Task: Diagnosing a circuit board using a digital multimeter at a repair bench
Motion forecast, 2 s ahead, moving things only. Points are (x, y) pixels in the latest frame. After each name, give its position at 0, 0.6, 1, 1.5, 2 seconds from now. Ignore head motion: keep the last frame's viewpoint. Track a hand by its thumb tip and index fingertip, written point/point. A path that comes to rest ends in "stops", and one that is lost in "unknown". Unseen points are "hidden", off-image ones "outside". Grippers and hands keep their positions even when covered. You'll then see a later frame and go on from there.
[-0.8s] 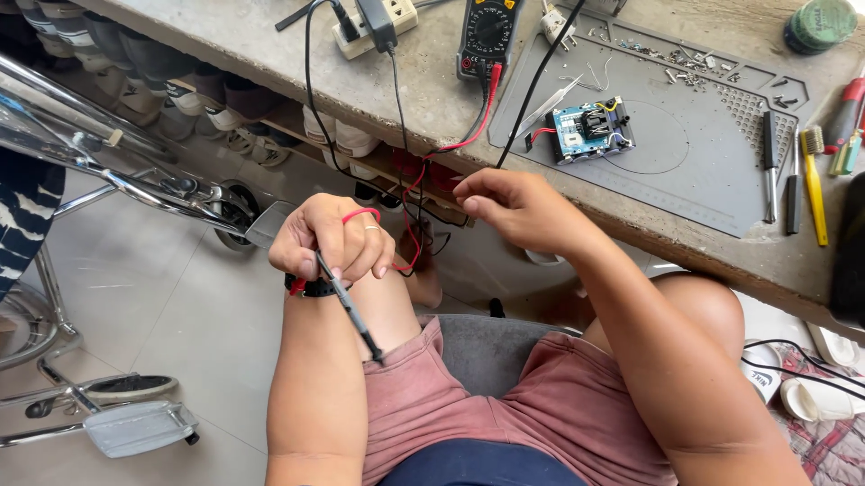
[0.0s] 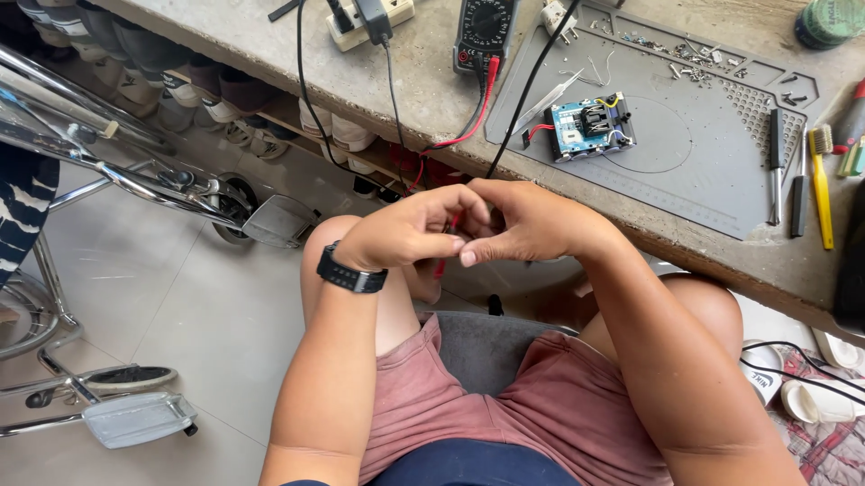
red and black multimeter test leads: (450, 240) (479, 262) (487, 258) (480, 242) (486, 244)
left hand: (473, 245)/(491, 224) (457, 212)/(456, 217) (463, 211)/(463, 217) (439, 220)/(444, 224) (425, 192)/(425, 196)
right hand: (459, 259)/(470, 220) (477, 270)/(499, 268) (488, 239)/(499, 250) (495, 242)/(486, 229) (498, 243)/(490, 229)

